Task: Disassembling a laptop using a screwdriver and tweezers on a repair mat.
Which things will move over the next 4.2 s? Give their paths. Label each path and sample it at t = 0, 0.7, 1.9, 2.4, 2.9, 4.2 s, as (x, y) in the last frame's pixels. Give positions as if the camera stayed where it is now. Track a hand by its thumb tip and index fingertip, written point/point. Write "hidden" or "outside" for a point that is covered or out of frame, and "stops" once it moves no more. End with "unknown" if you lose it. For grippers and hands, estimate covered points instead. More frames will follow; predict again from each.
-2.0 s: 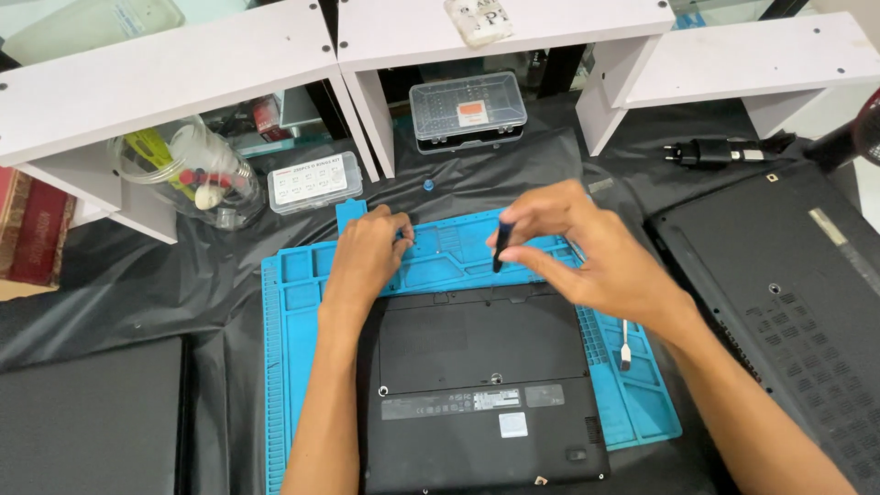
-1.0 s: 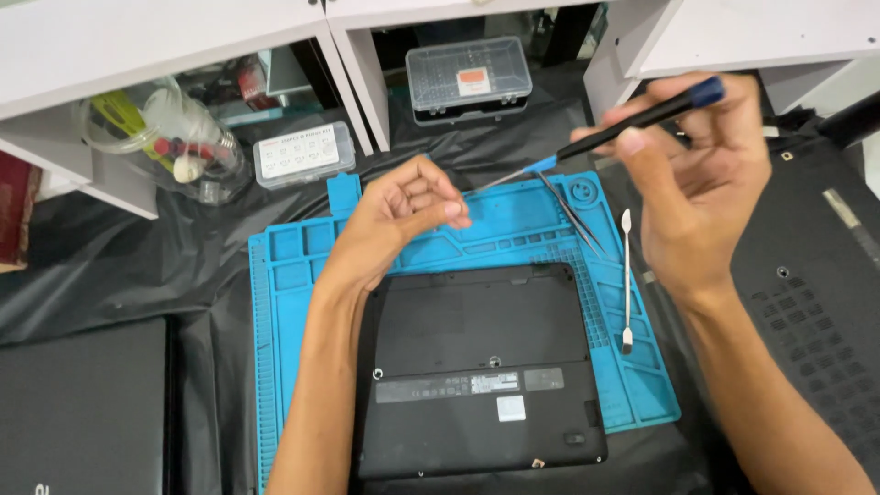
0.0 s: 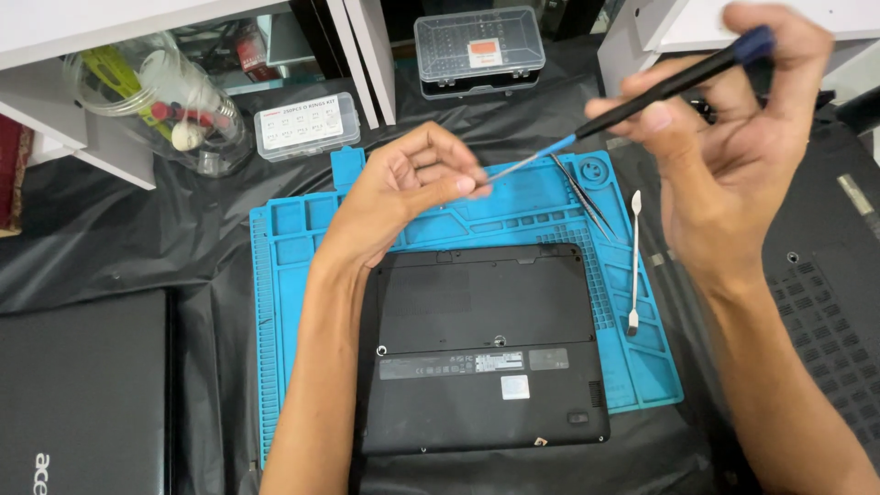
black and blue precision screwdriver: (626, 111) (506, 298) (563, 354) (556, 364) (560, 338) (653, 185)
left hand: (469, 180)/(465, 162) (450, 163)/(466, 138) (517, 347)/(549, 333) (518, 352)/(544, 343) (522, 358)/(542, 326) (409, 196)/(410, 186)
right hand: (648, 105)/(716, 28) (526, 322)/(522, 268) (553, 397)/(530, 362) (563, 394)/(531, 375) (539, 388)/(548, 341) (661, 202)/(648, 174)

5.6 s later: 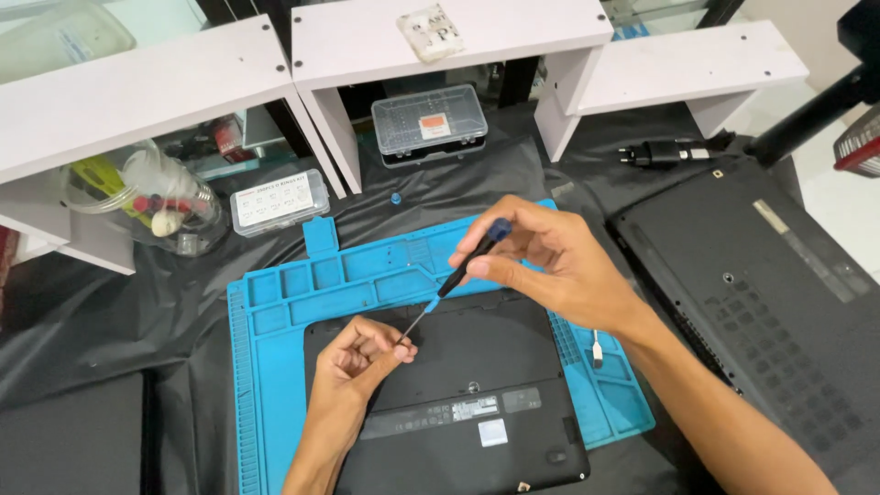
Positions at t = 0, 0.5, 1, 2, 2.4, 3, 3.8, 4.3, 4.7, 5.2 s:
black and blue precision screwdriver: (454, 279) (456, 277) (453, 279) (452, 279) (441, 289) (372, 371) (323, 406) (320, 406) stops
left hand: (402, 350)/(387, 351) (393, 347)/(385, 347) (397, 349)/(389, 349) (397, 356)/(389, 352) (412, 370)/(405, 360) (330, 371)/(355, 339) (281, 395)/(329, 348) (297, 418)/(351, 350) (299, 426)/(358, 356) (292, 409)/(350, 346)
right hand: (478, 269)/(471, 249) (479, 268)/(469, 248) (474, 269)/(466, 250) (467, 272)/(462, 247) (445, 276)/(437, 247) (373, 379)/(354, 353) (327, 432)/(317, 392) (331, 431)/(326, 390) (331, 442)/(333, 401) (332, 433)/(323, 404)

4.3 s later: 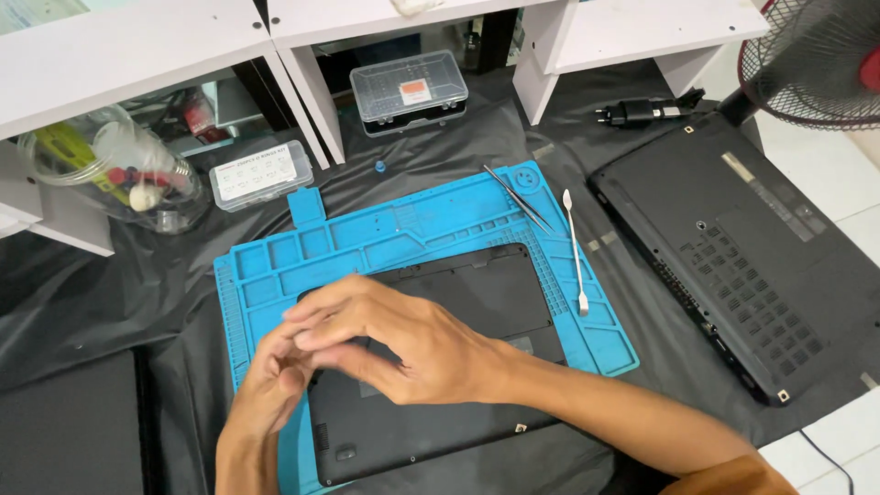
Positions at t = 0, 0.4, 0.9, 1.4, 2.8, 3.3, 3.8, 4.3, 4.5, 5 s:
black and blue precision screwdriver: (308, 358) (305, 357) (302, 357) hidden (480, 143) (475, 142) (455, 146) (424, 167) (430, 161) (431, 159)
left hand: (284, 379)/(336, 316) (287, 387)/(344, 322) (280, 373)/(335, 314) (290, 348)/(343, 315) (365, 226)/(369, 220) (358, 223)/(366, 211) (362, 220)/(354, 213) (346, 220)/(335, 221) (358, 224)/(352, 221) (361, 228)/(359, 216)
right hand: (320, 382)/(312, 338) (321, 392)/(320, 349) (321, 384)/(310, 354) (318, 396)/(310, 369) (479, 129)/(476, 100) (483, 124)/(485, 101) (463, 139)/(465, 116) (443, 155)/(446, 135) (452, 145)/(455, 125) (461, 136)/(464, 112)

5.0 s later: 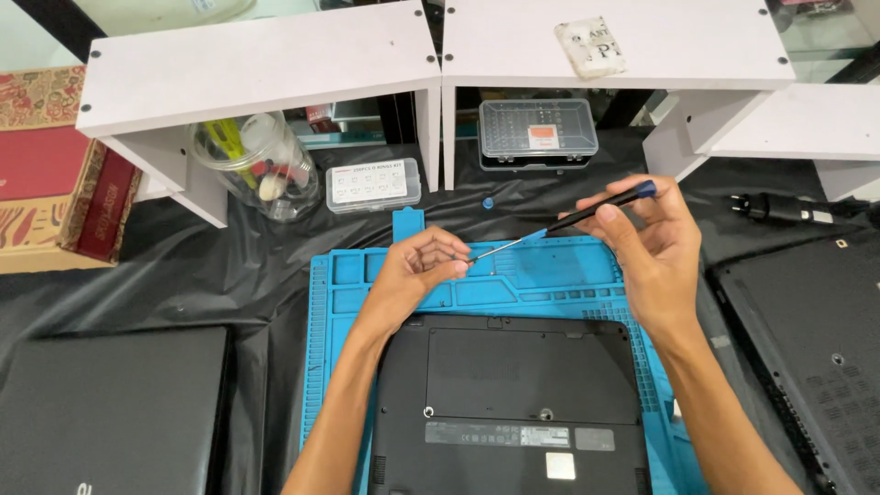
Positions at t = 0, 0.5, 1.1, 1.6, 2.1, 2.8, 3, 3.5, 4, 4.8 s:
black and blue precision screwdriver: (564, 223) (564, 224) (583, 229) (578, 253) (543, 277) (549, 291) (550, 289) (548, 291) (576, 234) (576, 253)
left hand: (465, 267)/(465, 254) (471, 271)/(473, 259) (482, 275)/(486, 262) (491, 281)/(497, 251) (465, 298)/(466, 293) (425, 274)/(425, 268) (448, 300)/(442, 294) (440, 337)/(431, 308) (432, 330)/(414, 307) (433, 327)/(412, 312)
right hand: (605, 209)/(615, 186) (600, 212)/(610, 189) (611, 217)/(631, 199) (598, 248)/(611, 212) (557, 273)/(582, 235) (554, 279)/(585, 255) (557, 275)/(584, 251) (560, 279)/(587, 260) (617, 221)/(633, 178) (594, 248)/(593, 244)

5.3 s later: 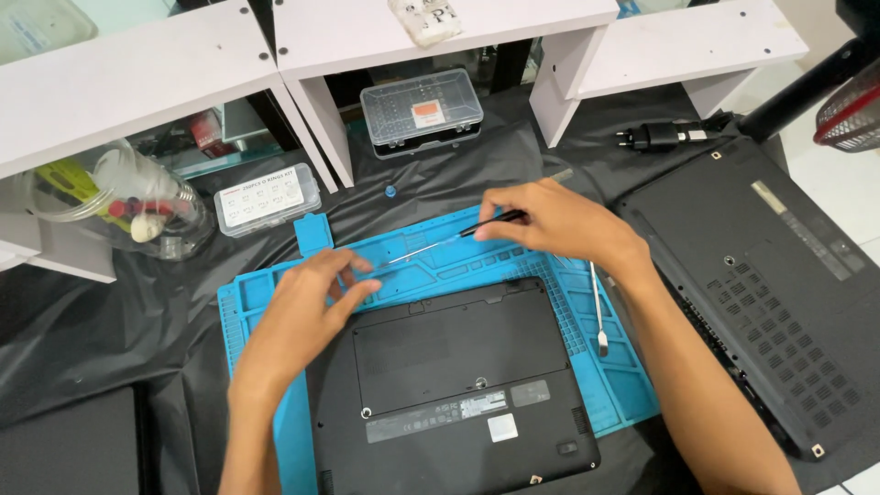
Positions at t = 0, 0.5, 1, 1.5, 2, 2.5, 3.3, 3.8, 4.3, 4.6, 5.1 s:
black and blue precision screwdriver: (470, 231) (443, 256) (443, 255) (443, 242) (447, 248) (443, 248) (373, 314) (395, 273) (394, 281) (403, 287) (404, 303)
left hand: (379, 293)/(365, 275) (415, 278)/(403, 265) (405, 271)/(396, 265) (396, 278)/(384, 251) (337, 310)/(325, 300) (311, 342)/(309, 333) (316, 356)/(311, 346) (302, 346)/(311, 345) (310, 352)/(318, 348) (309, 358)/(313, 355) (303, 365)/(310, 362)
right hand: (479, 240)/(488, 225) (448, 268)/(463, 252) (444, 269)/(461, 255) (450, 254)/(457, 241) (470, 239)/(465, 238) (457, 259)/(460, 243) (389, 329)/(380, 307) (407, 264)/(414, 240) (408, 268)/(417, 241) (416, 276)/(430, 246) (427, 291)/(440, 268)

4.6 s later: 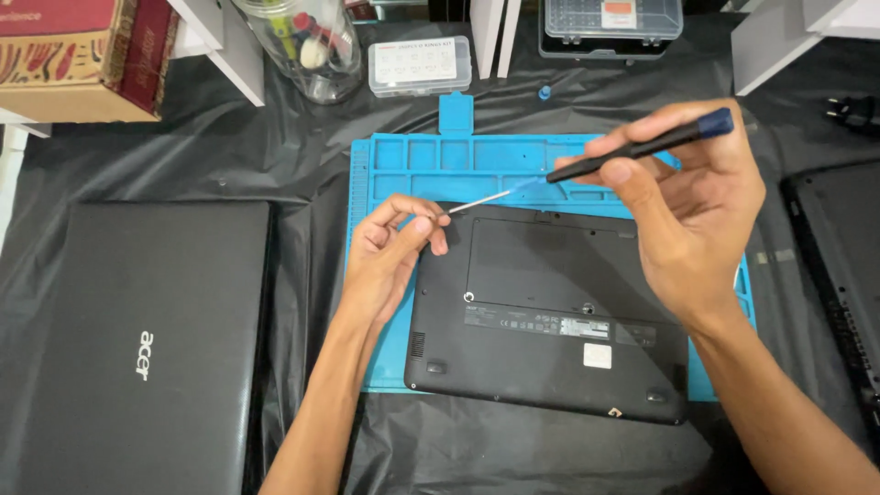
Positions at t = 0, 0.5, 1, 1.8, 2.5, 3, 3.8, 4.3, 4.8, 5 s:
black and blue precision screwdriver: (584, 166) (579, 185) (578, 234) (530, 409) (543, 472) (546, 386) (759, 146) (774, 129) (759, 151) (763, 145)
left hand: (427, 222)/(431, 221) (424, 225)/(428, 226) (438, 228)/(447, 196) (470, 433)/(520, 381) (498, 419)/(523, 405) (466, 349)/(503, 320) (381, 211)/(380, 217) (392, 212)/(387, 217) (410, 222)/(403, 218) (410, 221)/(405, 209)
right hand: (607, 159)/(640, 128) (610, 180)/(644, 156) (598, 233)/(622, 195) (524, 438)/(536, 406) (552, 491)/(539, 466) (551, 415)/(548, 391) (776, 145)/(758, 131) (773, 136)/(777, 118) (763, 152)/(766, 127) (750, 143)/(774, 121)

